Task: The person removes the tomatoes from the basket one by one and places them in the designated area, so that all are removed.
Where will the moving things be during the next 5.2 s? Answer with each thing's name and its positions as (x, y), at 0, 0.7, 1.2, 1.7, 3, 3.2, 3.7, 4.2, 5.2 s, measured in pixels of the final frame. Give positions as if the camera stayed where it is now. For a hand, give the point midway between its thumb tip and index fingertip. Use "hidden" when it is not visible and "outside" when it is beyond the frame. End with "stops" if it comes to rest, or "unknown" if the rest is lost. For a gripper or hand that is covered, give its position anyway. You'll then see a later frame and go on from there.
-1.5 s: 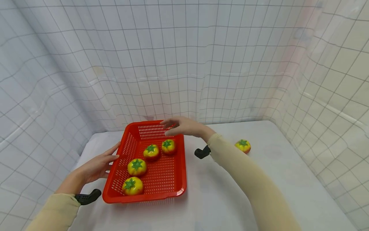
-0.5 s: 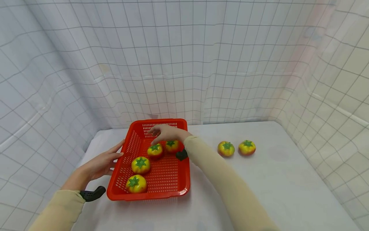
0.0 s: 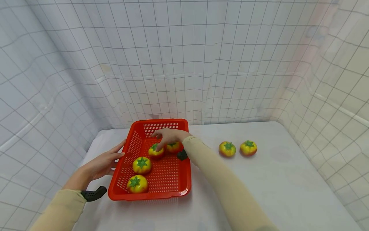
yellow-red tomato with green top: (156, 151) (155, 151) (156, 151) (155, 151) (153, 142) (153, 143) (154, 142) (160, 138) (186, 131)
right hand: (148, 145) (149, 147) (150, 150) (149, 151) (148, 144) (147, 143) (148, 142) (154, 139) (179, 132)

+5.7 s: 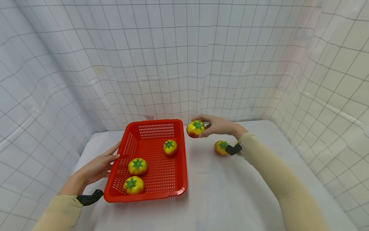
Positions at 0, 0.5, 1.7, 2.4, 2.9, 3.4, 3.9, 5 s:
yellow-red tomato with green top: (195, 129) (207, 129) (244, 130) (257, 133) (262, 138) (262, 143) stops
right hand: (189, 129) (201, 129) (238, 130) (252, 132) (256, 137) (257, 142) stops

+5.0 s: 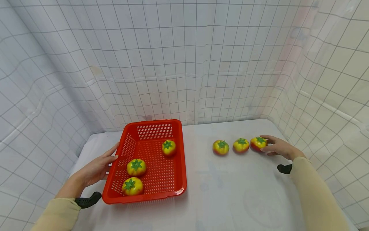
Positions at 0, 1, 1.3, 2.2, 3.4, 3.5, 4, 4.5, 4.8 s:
right hand: (254, 143) (265, 140) (266, 137) (256, 131) (199, 133) (194, 133) (169, 138) (151, 145) (141, 149)

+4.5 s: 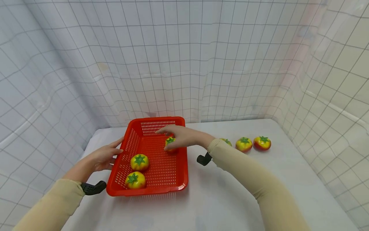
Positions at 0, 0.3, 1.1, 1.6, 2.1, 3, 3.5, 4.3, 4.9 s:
yellow-red tomato with green top: (140, 162) (140, 162) (140, 162) (140, 162) (139, 163) (139, 163) (139, 162) (144, 154) (151, 146)
right hand: (155, 141) (144, 145) (132, 152) (135, 157) (136, 162) (134, 163) (133, 162) (138, 155) (146, 146)

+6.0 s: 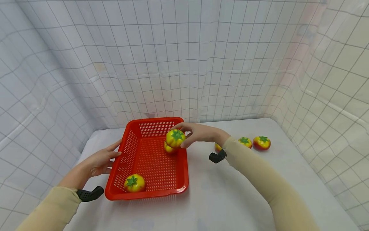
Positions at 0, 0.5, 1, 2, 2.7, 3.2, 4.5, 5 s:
yellow-red tomato with green top: (175, 138) (192, 138) (204, 143) (216, 157) (224, 165) (226, 167) stops
right hand: (171, 139) (187, 138) (200, 142) (211, 156) (220, 165) stops

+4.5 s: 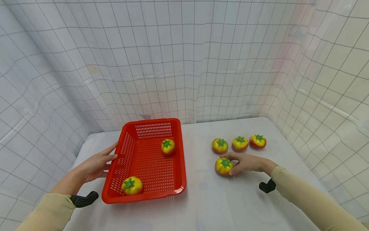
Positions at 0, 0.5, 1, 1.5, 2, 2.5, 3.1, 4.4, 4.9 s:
right hand: (219, 165) (219, 165) (222, 165) (231, 161) (229, 155) (220, 152) (201, 151) (158, 151) (144, 154)

